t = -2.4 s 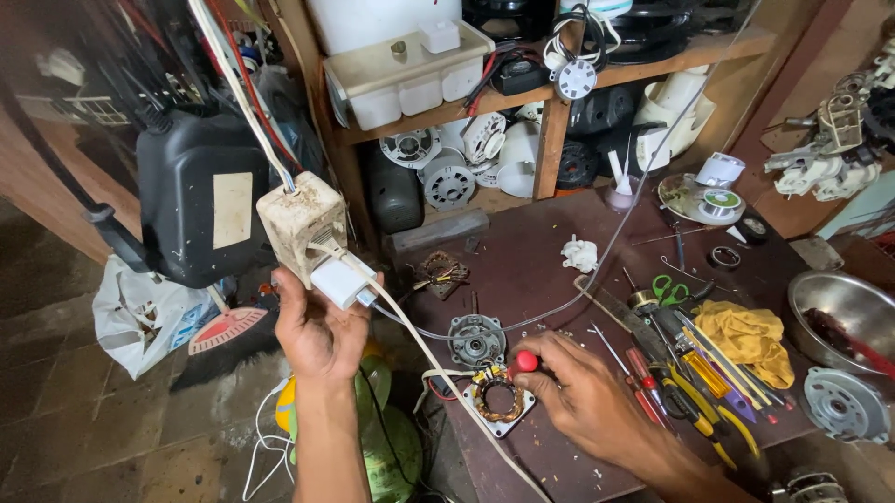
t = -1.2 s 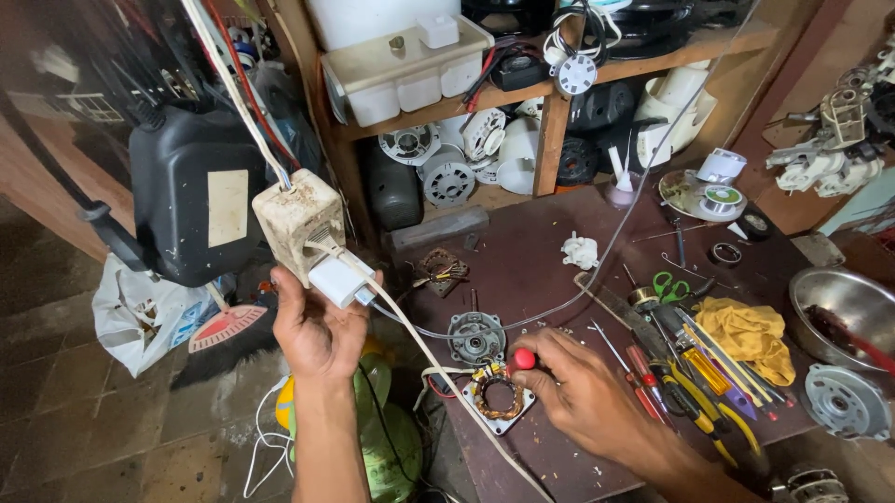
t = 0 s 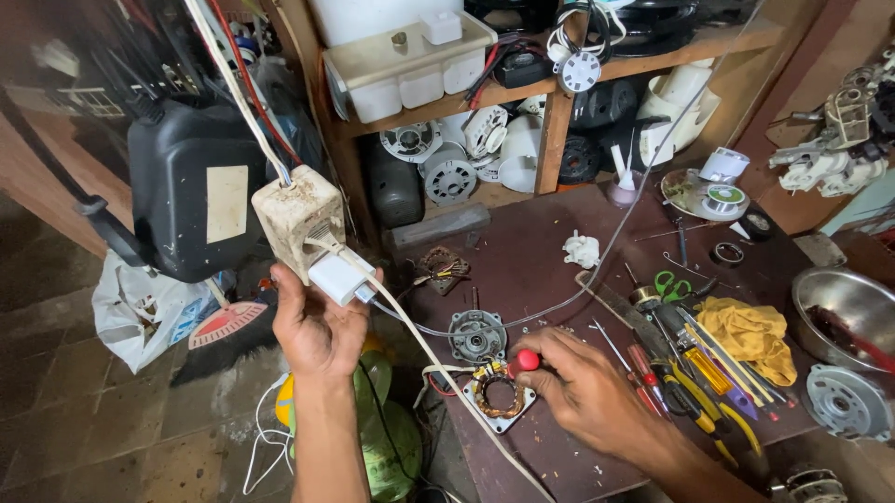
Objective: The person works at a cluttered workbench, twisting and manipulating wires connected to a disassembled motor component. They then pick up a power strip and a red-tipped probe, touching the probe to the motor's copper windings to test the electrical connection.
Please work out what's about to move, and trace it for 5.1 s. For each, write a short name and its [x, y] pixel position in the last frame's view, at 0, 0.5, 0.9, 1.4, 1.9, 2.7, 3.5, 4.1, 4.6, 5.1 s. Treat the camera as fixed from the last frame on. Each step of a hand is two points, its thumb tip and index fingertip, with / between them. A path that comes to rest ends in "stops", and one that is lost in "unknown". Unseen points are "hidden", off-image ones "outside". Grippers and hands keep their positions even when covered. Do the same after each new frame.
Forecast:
right hand: [519, 374]/[520, 357] [513, 376]/[513, 349] [517, 368]/[517, 346] [515, 373]/[511, 353] [510, 386]/[506, 373] [510, 376]/[508, 362] [518, 373]/[517, 357] [509, 384]/[508, 370] [511, 377]/[511, 362] [510, 374]/[509, 362]

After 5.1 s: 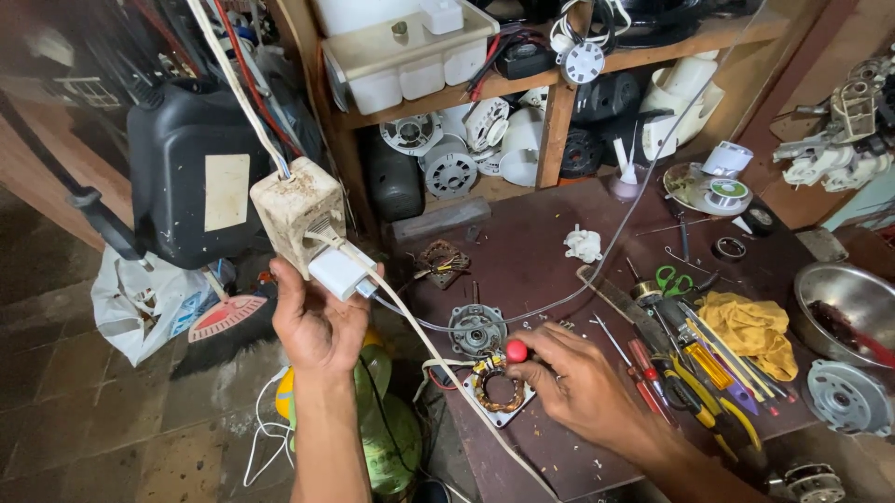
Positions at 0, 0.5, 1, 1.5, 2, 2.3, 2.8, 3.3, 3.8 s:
right hand: [510, 369]/[510, 357] [501, 367]/[504, 350] [501, 366]/[501, 355] [495, 371]/[497, 358] [493, 371]/[493, 354] [496, 372]/[497, 357] [499, 378]/[497, 379] [508, 376]/[508, 364] [517, 369]/[517, 352]

